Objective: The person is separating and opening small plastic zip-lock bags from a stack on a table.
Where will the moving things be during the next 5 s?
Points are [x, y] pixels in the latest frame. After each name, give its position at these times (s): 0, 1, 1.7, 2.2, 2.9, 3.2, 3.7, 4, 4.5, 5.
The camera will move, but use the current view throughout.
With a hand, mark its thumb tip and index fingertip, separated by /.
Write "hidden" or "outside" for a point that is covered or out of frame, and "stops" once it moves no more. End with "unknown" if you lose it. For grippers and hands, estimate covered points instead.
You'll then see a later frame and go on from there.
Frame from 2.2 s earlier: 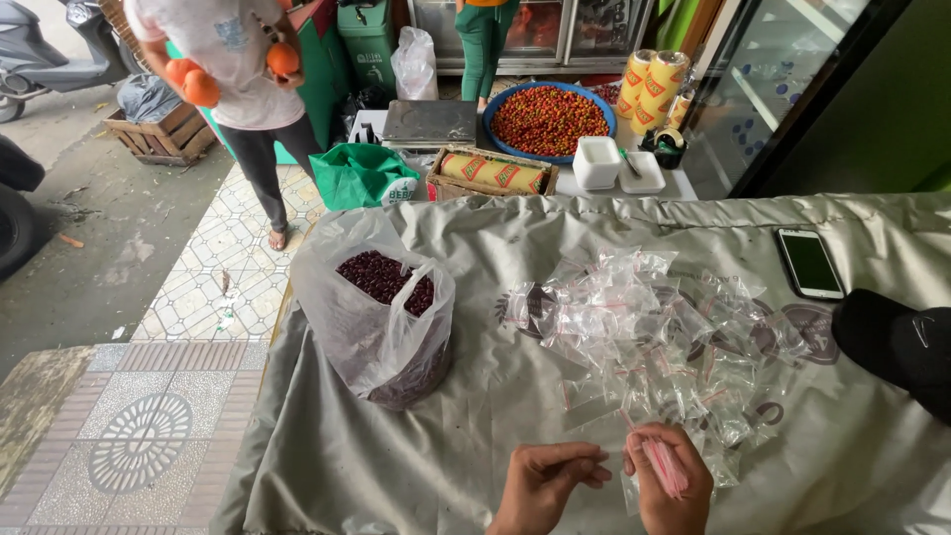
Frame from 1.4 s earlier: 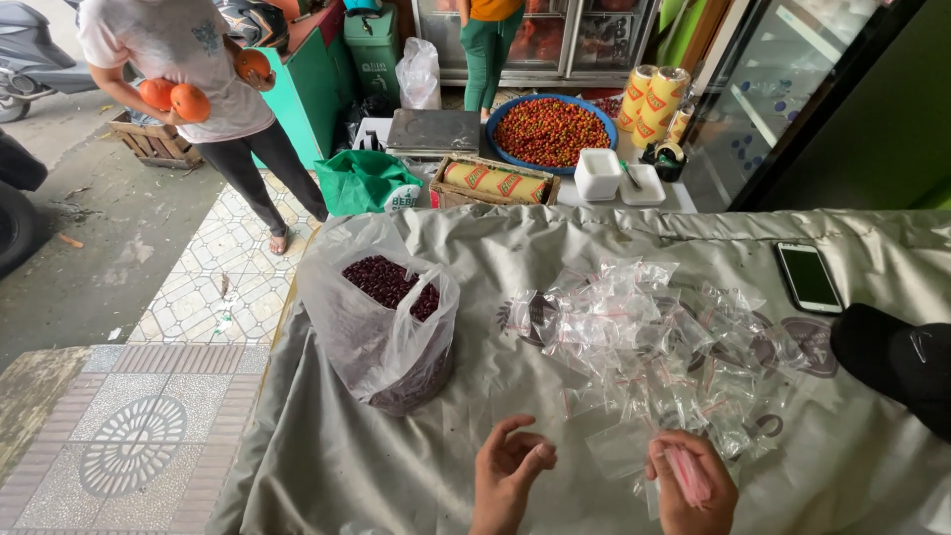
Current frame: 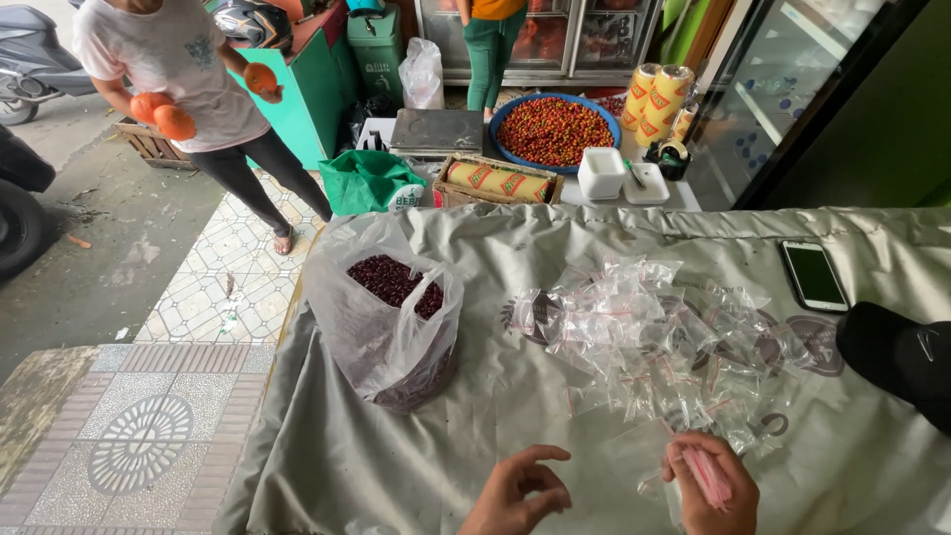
stack of pink-edged zip bags: [704, 477] [648, 478] [643, 451] [621, 445] [653, 474] [608, 439] [613, 486] [628, 472] stops
small clear zip bag: [632, 453] [595, 459] [593, 432] [590, 432] hidden hidden hidden hidden hidden hidden
small clear zip bag: [526, 314] [526, 314] [526, 314] [526, 314] [532, 304] [561, 422] [563, 477] [569, 470] [577, 458] [571, 457]
left hand: [567, 493]/[571, 461] [603, 493]/[600, 455] [587, 438]/[583, 443] [603, 456]/[590, 453] [514, 304]/[530, 284] [569, 427]/[559, 399] [547, 470]/[545, 475] [555, 471]/[544, 447] [549, 457]/[567, 457] [553, 442]/[553, 432]
right hand: [670, 452]/[673, 442] [615, 471]/[618, 457] [615, 442]/[609, 435] [597, 429]/[605, 408] [644, 445]/[647, 431] [577, 434]/[579, 425] [583, 476]/[583, 477] [596, 457]/[593, 464] [596, 447]/[594, 452] [596, 456]/[594, 453]

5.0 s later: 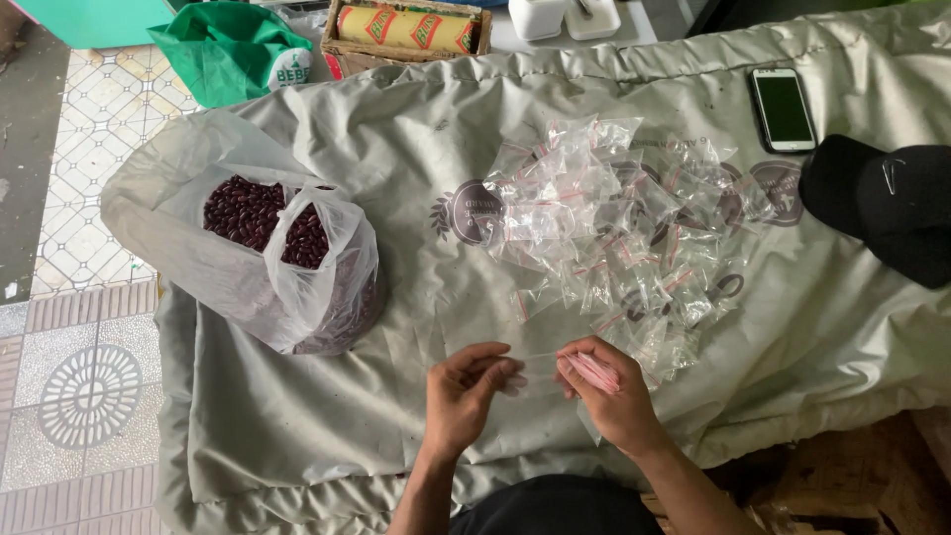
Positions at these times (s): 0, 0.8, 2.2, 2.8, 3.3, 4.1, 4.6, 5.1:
stack of pink-edged zip bags: [593, 374] [614, 359] [628, 359] [634, 362] [729, 394] [616, 374] [630, 385] [635, 382]
small clear zip bag: [541, 302] [541, 302] [569, 365] [606, 371] hidden hidden hidden hidden
small clear zip bag: hidden hidden hidden hidden [581, 289] [565, 362] [560, 363] [563, 373]
left hand: [511, 365]/[510, 351] [543, 321]/[510, 293] [556, 365]/[568, 371] [602, 374]/[597, 371] [595, 297]/[568, 281] [556, 360]/[551, 352] [524, 355]/[515, 339] [556, 382]/[549, 374]
right hand: [559, 367]/[557, 364] [603, 342]/[615, 311] [587, 351]/[597, 338] [665, 375]/[641, 326] [723, 364]/[741, 345] [581, 358]/[591, 348] [593, 364]/[607, 355] [597, 360]/[610, 356]

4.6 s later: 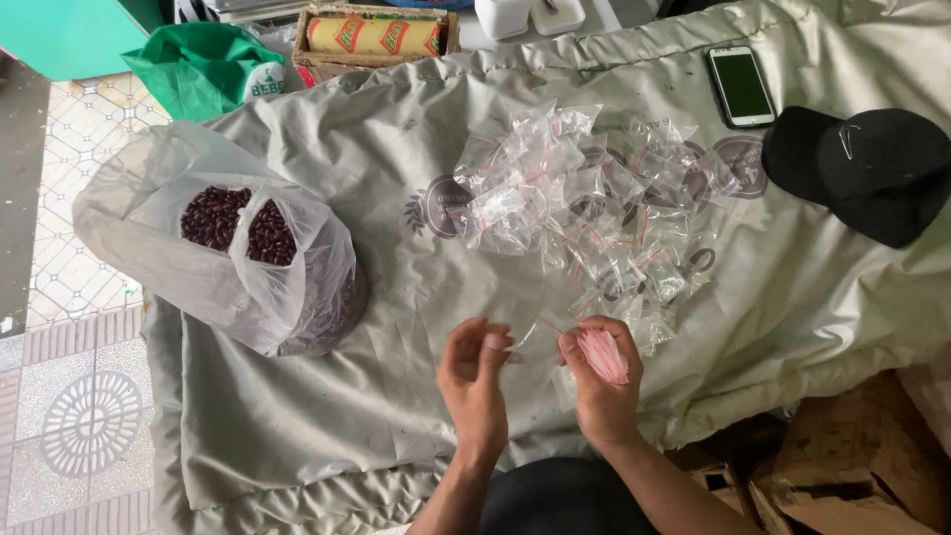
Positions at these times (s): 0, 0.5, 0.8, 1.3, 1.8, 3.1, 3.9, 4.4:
stack of pink-edged zip bags: [602, 357] [606, 353] [592, 340] [696, 352] [621, 314] [607, 332] [601, 338] [606, 343]
small clear zip bag: [533, 340] [538, 350] [567, 356] hidden hidden hidden hidden hidden
small clear zip bag: hidden hidden hidden [558, 281] [582, 307] [549, 324] [556, 338] [564, 335]
left hand: [496, 335]/[488, 322] [531, 360]/[524, 353] [572, 369]/[560, 355] [591, 322]/[568, 307] [576, 321]/[590, 316] [541, 342]/[519, 303] [537, 325]/[539, 312] [554, 342]/[542, 320]
right hand: [565, 339]/[579, 330] [569, 336]/[581, 331] [588, 360]/[582, 306] [697, 316]/[710, 303] [577, 319]/[597, 285] [579, 326]/[584, 308] [572, 334]/[574, 316] [577, 334]/[584, 316]

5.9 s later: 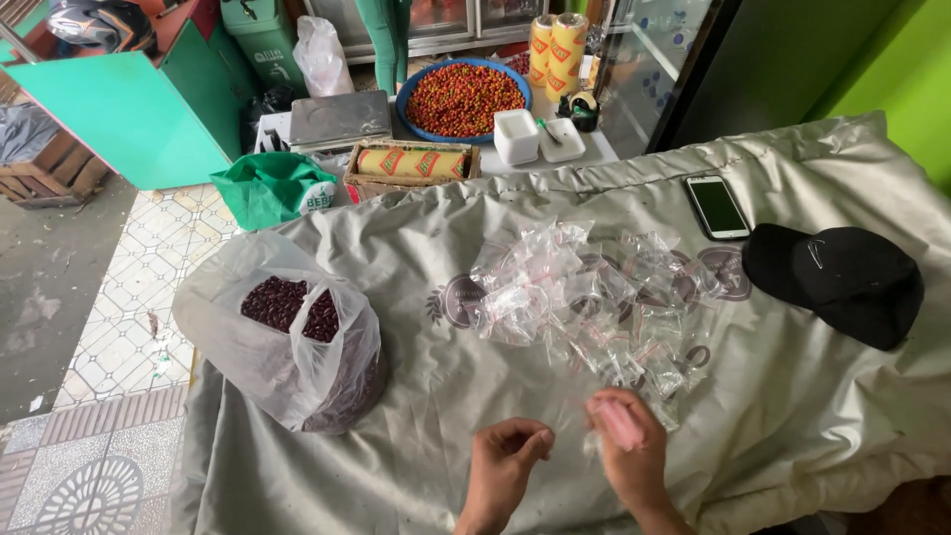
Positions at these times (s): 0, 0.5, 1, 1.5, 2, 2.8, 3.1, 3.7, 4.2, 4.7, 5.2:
stack of pink-edged zip bags: [618, 424] [626, 424] [611, 434] [617, 430] [622, 419] [671, 429] [732, 441] [688, 415] [625, 423] [610, 429] [620, 427]
small clear zip bag: hidden hidden hidden hidden hidden hidden [625, 438] [611, 437] [588, 432] [571, 435] [579, 436]
left hand: [549, 435]/[554, 443] [575, 450]/[565, 434] [563, 427]/[564, 419] [572, 439]/[568, 441] [552, 426]/[555, 444] [559, 445]/[557, 456] [608, 438]/[589, 409] [576, 409]/[597, 404] [591, 430]/[575, 398] [557, 424]/[554, 424] [547, 432]/[571, 424]
right hand: [590, 417]/[594, 401] [597, 405]/[605, 396] [582, 422]/[589, 406] [585, 419]/[593, 404] [590, 404]/[594, 396] [666, 394]/[680, 366] [726, 412]/[747, 392] [664, 405]/[666, 399] [590, 415]/[600, 399] [573, 427]/[584, 407] [586, 417]/[595, 404]

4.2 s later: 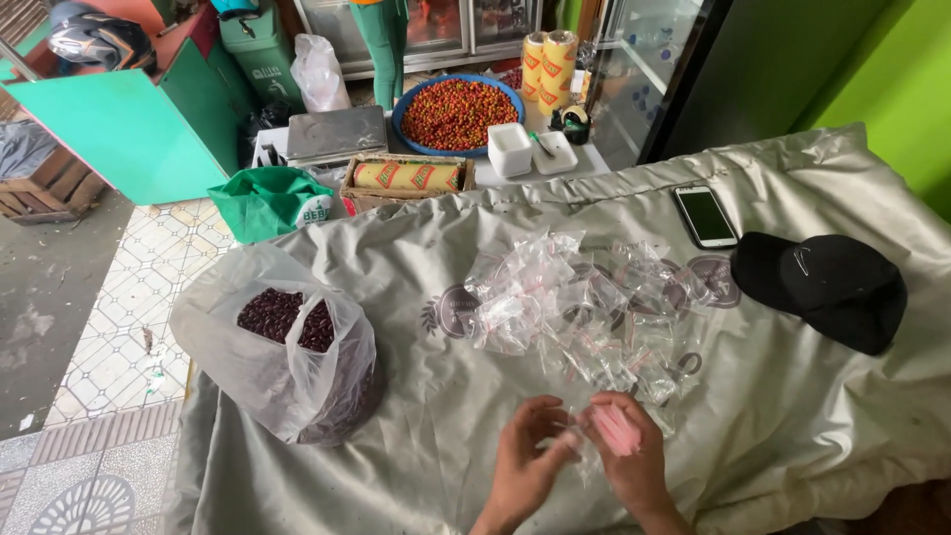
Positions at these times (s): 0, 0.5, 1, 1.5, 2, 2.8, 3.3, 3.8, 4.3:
stack of pink-edged zip bags: [614, 429] [599, 436] [609, 433] [608, 435] [608, 437] [607, 438] [603, 445] [593, 449] [590, 453]
small clear zip bag: [576, 438] [560, 443] [567, 443] [556, 446] [565, 445] [560, 447] [556, 444] [555, 453] [549, 452]
left hand: [580, 437]/[563, 405] [547, 432]/[544, 432] [536, 439]/[559, 430] [551, 454]/[553, 419] [542, 449]/[557, 439] [537, 443]/[547, 444] [531, 435]/[530, 421] [544, 442]/[540, 449] [541, 446]/[538, 433]
right hand: [580, 422]/[589, 406] [563, 434]/[573, 414] [575, 425]/[584, 411] [575, 427]/[584, 415] [574, 429]/[583, 416] [574, 428]/[582, 418] [574, 435]/[579, 423] [563, 446]/[568, 429] [565, 450]/[569, 432]

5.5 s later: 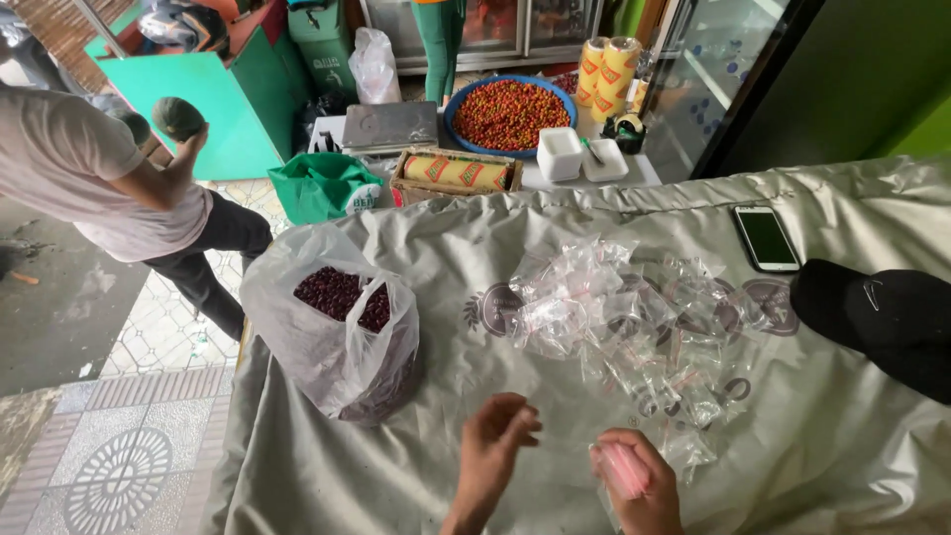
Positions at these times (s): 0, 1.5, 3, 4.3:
left hand: [531, 413]/[529, 406] [596, 453]/[594, 457] [598, 480]/[593, 445] [604, 480]/[589, 455]
right hand: [590, 459]/[599, 449] [589, 469]/[584, 449] [595, 465]/[594, 448] [610, 461]/[605, 447]

